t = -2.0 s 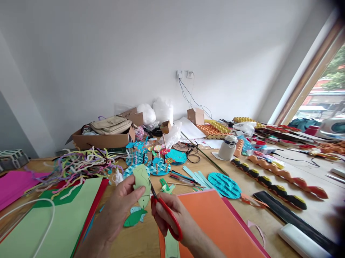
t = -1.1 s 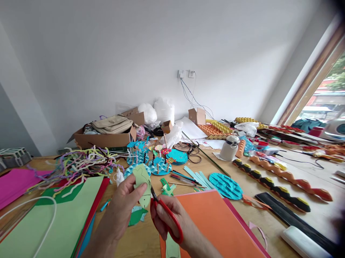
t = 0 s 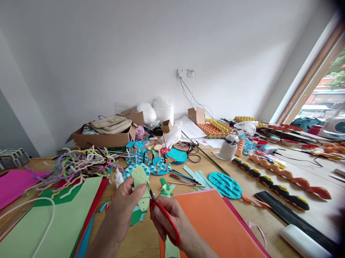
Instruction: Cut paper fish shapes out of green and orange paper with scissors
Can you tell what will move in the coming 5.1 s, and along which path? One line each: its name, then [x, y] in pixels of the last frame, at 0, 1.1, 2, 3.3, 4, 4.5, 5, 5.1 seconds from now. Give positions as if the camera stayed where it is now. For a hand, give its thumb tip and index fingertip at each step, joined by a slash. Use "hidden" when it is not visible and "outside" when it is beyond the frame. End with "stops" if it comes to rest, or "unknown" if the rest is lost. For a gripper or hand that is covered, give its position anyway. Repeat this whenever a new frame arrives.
right hand: [154, 205]/[155, 221] [155, 207]/[155, 222] [155, 206]/[156, 222] [151, 206]/[156, 221] stops

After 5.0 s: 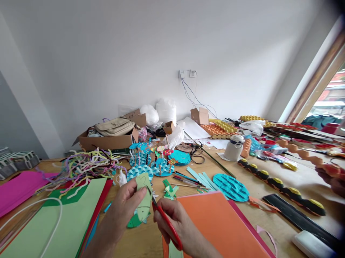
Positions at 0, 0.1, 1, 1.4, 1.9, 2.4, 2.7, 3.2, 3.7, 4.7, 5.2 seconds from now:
light green paper fish: [143, 196] [143, 196] [143, 197] [142, 197] [143, 198] [143, 198] [143, 199] [143, 200] [151, 199] [156, 199] [157, 200]
left hand: [149, 185]/[153, 185] [149, 186]/[153, 185] [149, 187]/[151, 190] [147, 184]/[142, 194] [148, 184]/[148, 191] [147, 184]/[142, 193] [146, 185]/[142, 193] [147, 183]/[142, 190] [154, 185]/[149, 189] [152, 185]/[147, 195] [152, 186]/[149, 197]
right hand: [151, 208]/[159, 224] [151, 208]/[159, 224] [149, 209]/[159, 224] [151, 213]/[160, 223] [150, 212]/[160, 223] [151, 214]/[159, 223] [152, 212]/[159, 222] [148, 213]/[160, 224] [151, 202]/[152, 227] [153, 206]/[151, 224] [153, 206]/[149, 226]

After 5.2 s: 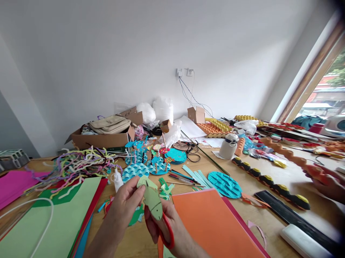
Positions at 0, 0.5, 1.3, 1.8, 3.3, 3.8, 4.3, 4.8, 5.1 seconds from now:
light green paper fish: [152, 199] [154, 199] [152, 199] [152, 202] [144, 205] [144, 208] [142, 209] [135, 206] [135, 207]
right hand: [148, 204]/[143, 224] [149, 203]/[145, 220] [152, 206]/[149, 223] [148, 203]/[140, 221] [144, 201]/[149, 222] [146, 203]/[151, 220] stops

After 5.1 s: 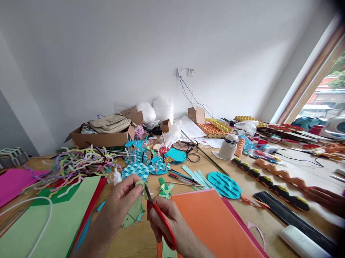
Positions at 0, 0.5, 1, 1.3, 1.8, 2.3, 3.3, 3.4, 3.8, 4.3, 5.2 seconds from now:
red-handled scissors: [157, 211] [158, 211] [158, 211] [158, 211] [163, 201] [166, 200] [154, 211] stops
light green paper fish: [135, 206] [135, 207] [134, 207] [132, 205] [141, 184] [145, 185] [127, 194] [127, 194] [129, 194] [128, 194] [126, 185]
left hand: [143, 182]/[141, 195] [143, 184]/[141, 196] [143, 184]/[140, 196] [142, 184]/[139, 197] [144, 181]/[140, 175] [152, 193]/[143, 171] [145, 183]/[140, 185] [147, 184]/[141, 188] [148, 186]/[143, 191] [146, 183]/[141, 187] [140, 182]/[139, 190]
right hand: [148, 206]/[151, 221] [151, 209]/[153, 222] [149, 207]/[154, 221] [144, 210]/[155, 221] [154, 193]/[157, 211] [160, 190]/[155, 208] [146, 206]/[146, 220] [147, 206]/[146, 221] [146, 204]/[148, 219] [143, 205]/[151, 218] [142, 204]/[152, 220]

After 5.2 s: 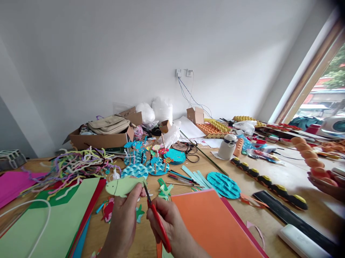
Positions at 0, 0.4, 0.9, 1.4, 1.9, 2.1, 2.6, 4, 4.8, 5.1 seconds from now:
light green paper fish: [125, 186] [125, 186] [125, 185] [125, 183] [126, 182] [126, 183] [126, 183] [128, 204] [136, 209] [140, 208]
left hand: [139, 183]/[138, 191] [140, 182]/[138, 192] [140, 182]/[139, 190] [140, 183]/[138, 189] [138, 182]/[137, 189] [138, 183]/[137, 189] [137, 183]/[137, 190] [135, 192]/[134, 200] [144, 186]/[138, 194] [144, 186]/[140, 194]
right hand: [142, 206]/[151, 221] [141, 206]/[153, 224] [142, 207]/[151, 222] [143, 209]/[153, 222] [144, 211]/[154, 223] [144, 210]/[153, 222] [144, 211]/[154, 222] [148, 214]/[163, 222] [144, 208]/[154, 221] [145, 205]/[152, 221]

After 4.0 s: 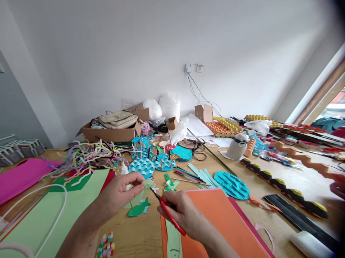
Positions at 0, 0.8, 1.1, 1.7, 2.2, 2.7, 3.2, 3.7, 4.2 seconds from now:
light green paper fish: [137, 195] [145, 200] [149, 200] [147, 201] [150, 202] [153, 202] stops
left hand: [144, 184]/[142, 191] [152, 179]/[147, 186] [153, 179]/[149, 187] [152, 180]/[149, 187] [153, 180]/[148, 188] stops
right hand: [156, 206]/[171, 215] [152, 199]/[162, 212] [154, 197]/[160, 213] [157, 199]/[159, 214] [156, 196]/[158, 213] stops

